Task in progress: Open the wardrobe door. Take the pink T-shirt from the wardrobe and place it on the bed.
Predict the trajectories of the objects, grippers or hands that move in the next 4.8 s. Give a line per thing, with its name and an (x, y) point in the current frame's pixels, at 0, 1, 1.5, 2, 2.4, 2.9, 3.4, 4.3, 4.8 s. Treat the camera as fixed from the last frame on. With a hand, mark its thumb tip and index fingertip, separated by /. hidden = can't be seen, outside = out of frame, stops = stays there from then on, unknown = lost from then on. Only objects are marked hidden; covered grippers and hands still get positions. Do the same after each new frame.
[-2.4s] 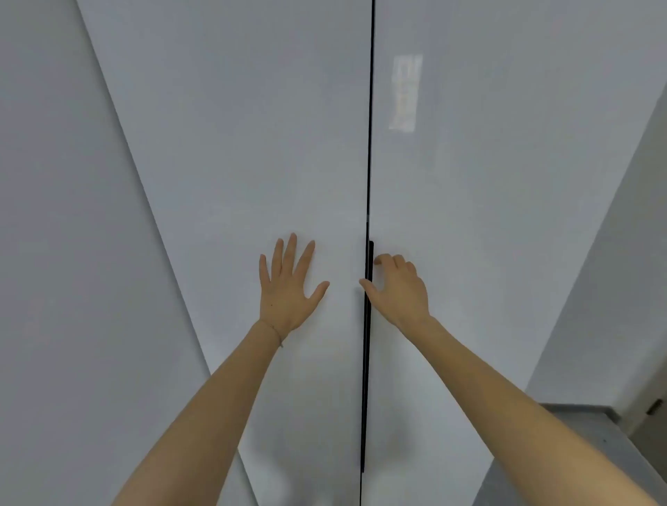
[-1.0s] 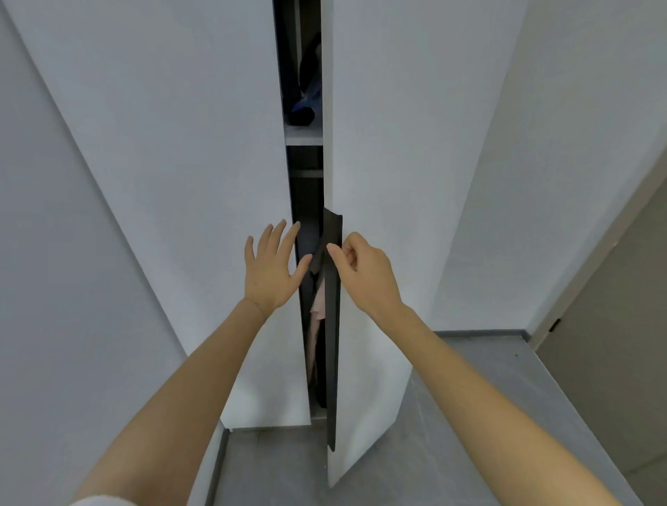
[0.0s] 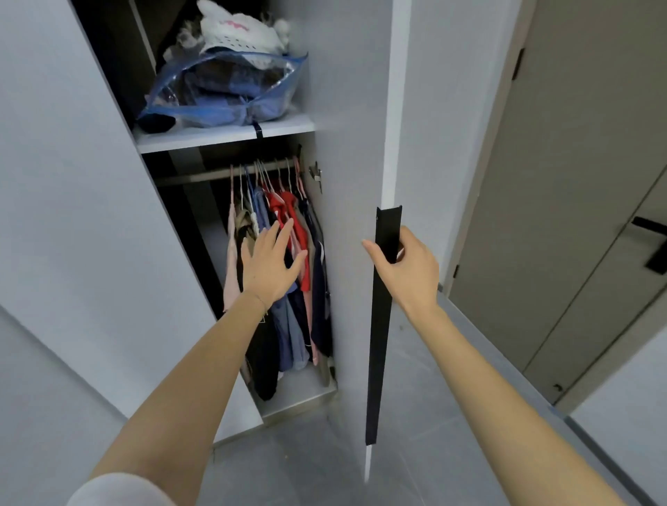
white wardrobe door with black handle: (356, 230) (378, 262) stops
plain white wardrobe door: (104, 230) (104, 230) (104, 230) (104, 230) (22, 187) outside outside outside outside
left hand: (303, 249)/(289, 221) (201, 251)/(183, 225) (122, 251)/(102, 223) (114, 235)/(86, 206) (111, 237)/(81, 215) (85, 270)/(45, 239) outside outside outside
right hand: (366, 239)/(391, 257) (232, 246)/(235, 204) (157, 235)/(171, 199) (140, 210)/(153, 184) (155, 199)/(154, 206) (120, 233)/(108, 248) outside outside outside

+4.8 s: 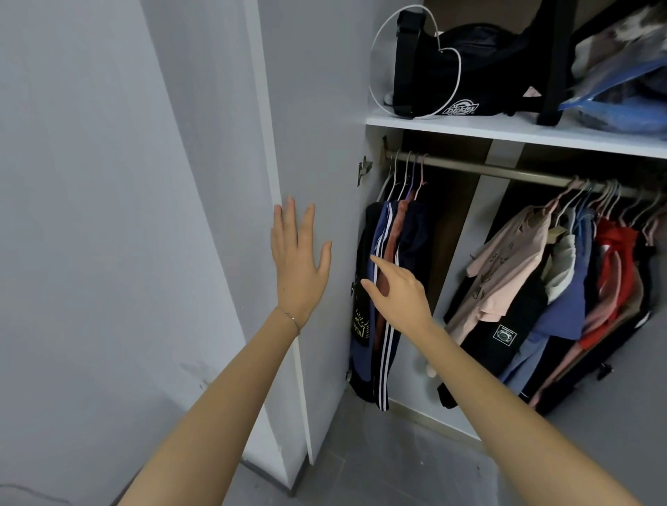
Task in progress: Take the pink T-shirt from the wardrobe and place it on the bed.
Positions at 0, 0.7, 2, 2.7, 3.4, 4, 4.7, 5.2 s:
plain white wardrobe door: (318, 219) (341, 243) stops
pink T-shirt on a hanger: (502, 271) (502, 271) (516, 246) (511, 242) (530, 243) (517, 262) (504, 315) (525, 372)
left hand: (323, 239)/(306, 204) (394, 270)/(387, 235) (483, 229)/(473, 211) (488, 216)/(481, 200) (477, 228)/(477, 206) (472, 217)/(472, 219) (494, 271)/(501, 273) (536, 317)/(538, 325)
right hand: (365, 281)/(374, 257) (433, 300)/(452, 266) (519, 238)/(546, 220) (543, 226)/(545, 220) (557, 231)/(557, 222) (578, 249)/(573, 241) (597, 327)/(590, 321) (629, 425)/(627, 455)

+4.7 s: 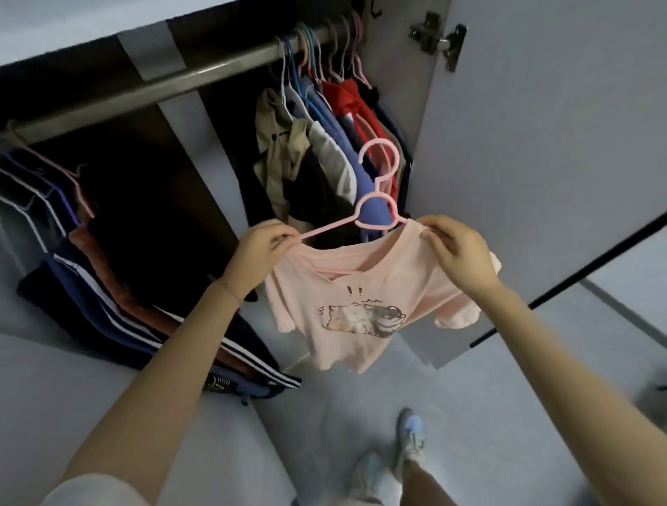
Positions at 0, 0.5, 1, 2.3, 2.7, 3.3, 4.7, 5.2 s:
pink T-shirt on a hanger: (360, 303) (416, 341) (564, 457) outside outside outside outside outside
left hand: (295, 241)/(302, 235) (376, 263)/(382, 268) (555, 368)/(557, 373) outside outside outside outside outside
right hand: (427, 231)/(414, 226) (512, 307)/(518, 325) outside outside unknown

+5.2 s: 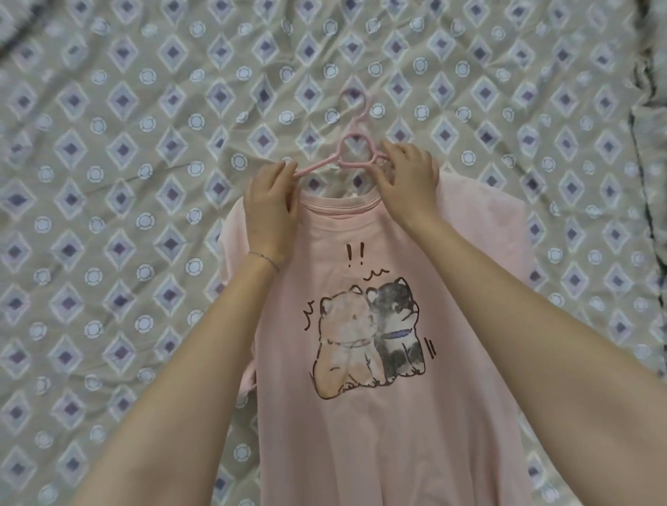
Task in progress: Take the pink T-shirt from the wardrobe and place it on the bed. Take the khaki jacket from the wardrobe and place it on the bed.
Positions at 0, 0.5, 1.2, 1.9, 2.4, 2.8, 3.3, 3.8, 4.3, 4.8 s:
pink T-shirt on a hanger: (370, 344) (346, 196) stops
left hand: (296, 186)/(294, 166) (278, 303)/(247, 251) unknown
right hand: (371, 165)/(380, 146) (399, 278)/(418, 203) unknown

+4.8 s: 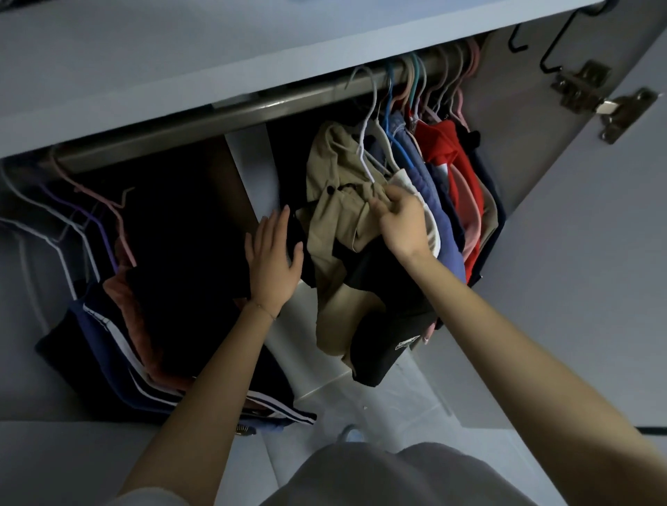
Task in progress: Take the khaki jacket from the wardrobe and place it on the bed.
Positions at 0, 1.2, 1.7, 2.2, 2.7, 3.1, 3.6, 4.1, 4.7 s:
khaki and black jacket on a hanger: (360, 261) (479, 444) outside outside hidden hidden outside outside outside
left hand: (299, 242)/(284, 212) (493, 392)/(490, 388) outside outside unknown
right hand: (374, 202)/(377, 215) outside outside unknown

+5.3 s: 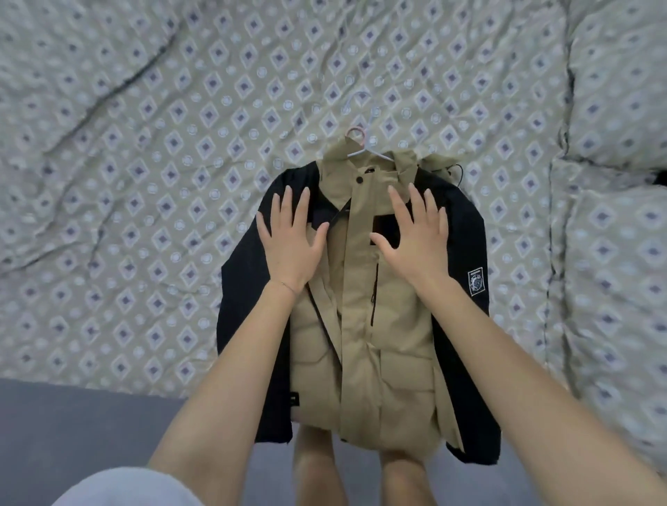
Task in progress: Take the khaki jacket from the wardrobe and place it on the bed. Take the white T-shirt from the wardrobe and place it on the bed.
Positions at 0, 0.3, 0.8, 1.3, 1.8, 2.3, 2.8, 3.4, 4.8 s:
left hand: (323, 223)/(303, 191) (298, 293)/(261, 253) outside outside outside outside unknown
right hand: (375, 230)/(396, 186) (347, 290)/(357, 229) outside outside outside unknown

